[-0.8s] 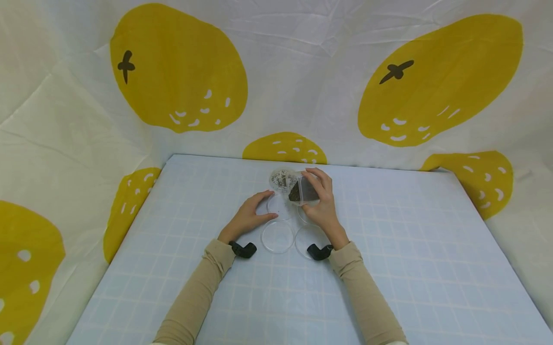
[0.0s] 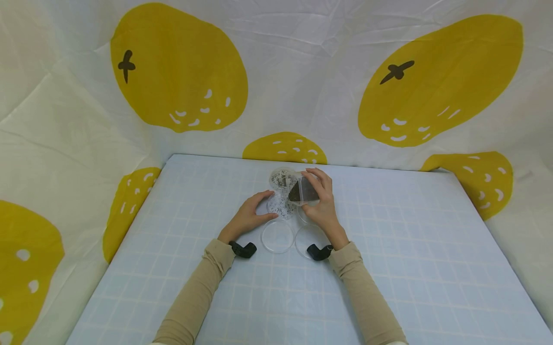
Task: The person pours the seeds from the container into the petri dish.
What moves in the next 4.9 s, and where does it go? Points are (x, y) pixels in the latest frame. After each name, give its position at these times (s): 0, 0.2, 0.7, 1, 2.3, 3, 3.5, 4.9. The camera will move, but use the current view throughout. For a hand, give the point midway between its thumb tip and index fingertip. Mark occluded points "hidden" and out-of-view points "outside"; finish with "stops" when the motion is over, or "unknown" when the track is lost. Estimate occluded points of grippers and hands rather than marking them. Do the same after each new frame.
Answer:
clear square seed container: (305, 190) (305, 189) (306, 188) (307, 188) (302, 189) (308, 186) (319, 179) (354, 184)
right hand: (305, 188) (305, 188) (306, 188) (307, 188) (303, 188) (310, 186) (324, 177) (361, 186)

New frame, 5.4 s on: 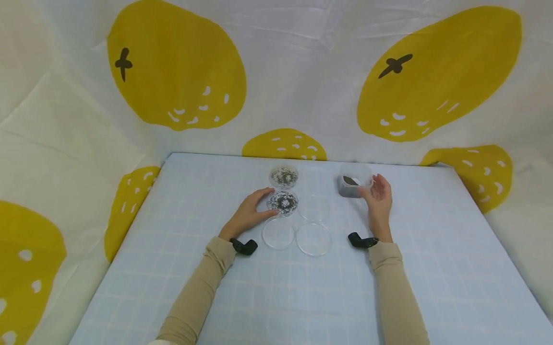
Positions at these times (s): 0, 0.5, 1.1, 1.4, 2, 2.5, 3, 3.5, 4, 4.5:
clear petri dish lid: (314, 207) (314, 207) (314, 207) (314, 207) (315, 206) (313, 199) (299, 194) (284, 196) (281, 199) (281, 201)
right hand: (372, 181) (354, 192) (323, 207) (318, 209) (319, 205) (310, 196) (295, 191) (278, 195) (270, 204) (272, 205)

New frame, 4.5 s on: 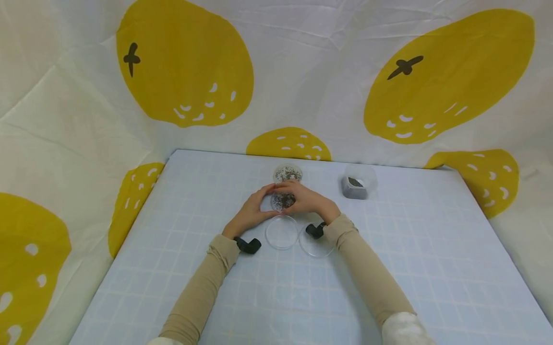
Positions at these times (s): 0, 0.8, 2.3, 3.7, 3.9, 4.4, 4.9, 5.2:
clear square seed container: (359, 182) (359, 182) (358, 183) (324, 194) (319, 198) (310, 205) stops
left hand: (276, 199) (265, 208) (278, 236) stops
right hand: (276, 205) (293, 190) (364, 185) (328, 194) (321, 198) (314, 204) stops

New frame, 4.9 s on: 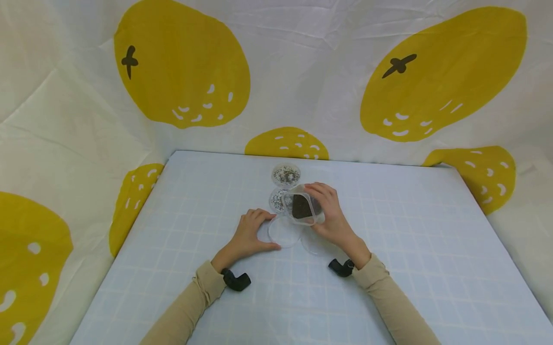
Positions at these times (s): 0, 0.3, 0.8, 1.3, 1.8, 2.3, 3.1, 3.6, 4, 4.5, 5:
clear square seed container: (306, 205) (304, 205) (304, 205) (302, 205) (302, 205) (303, 205) (304, 204) (305, 204) (305, 204) (308, 200) (318, 195)
right hand: (307, 203) (306, 203) (306, 204) (306, 204) (307, 204) (309, 203) (309, 202) (309, 202) (310, 202) (314, 199) (321, 195)

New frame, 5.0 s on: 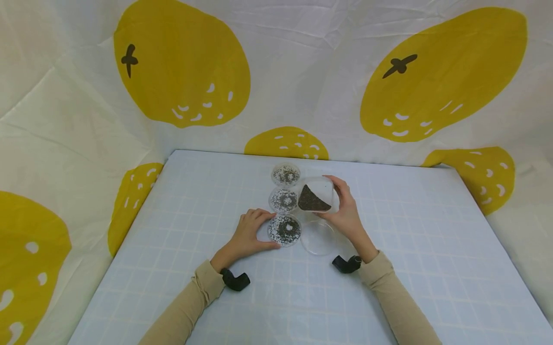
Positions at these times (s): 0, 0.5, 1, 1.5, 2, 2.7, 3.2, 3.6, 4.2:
clear square seed container: (318, 196) (337, 187) (348, 191) stops
right hand: (321, 195) (340, 188) (353, 190) (355, 193) (362, 208) (345, 216) (323, 241) (322, 237) (322, 229)

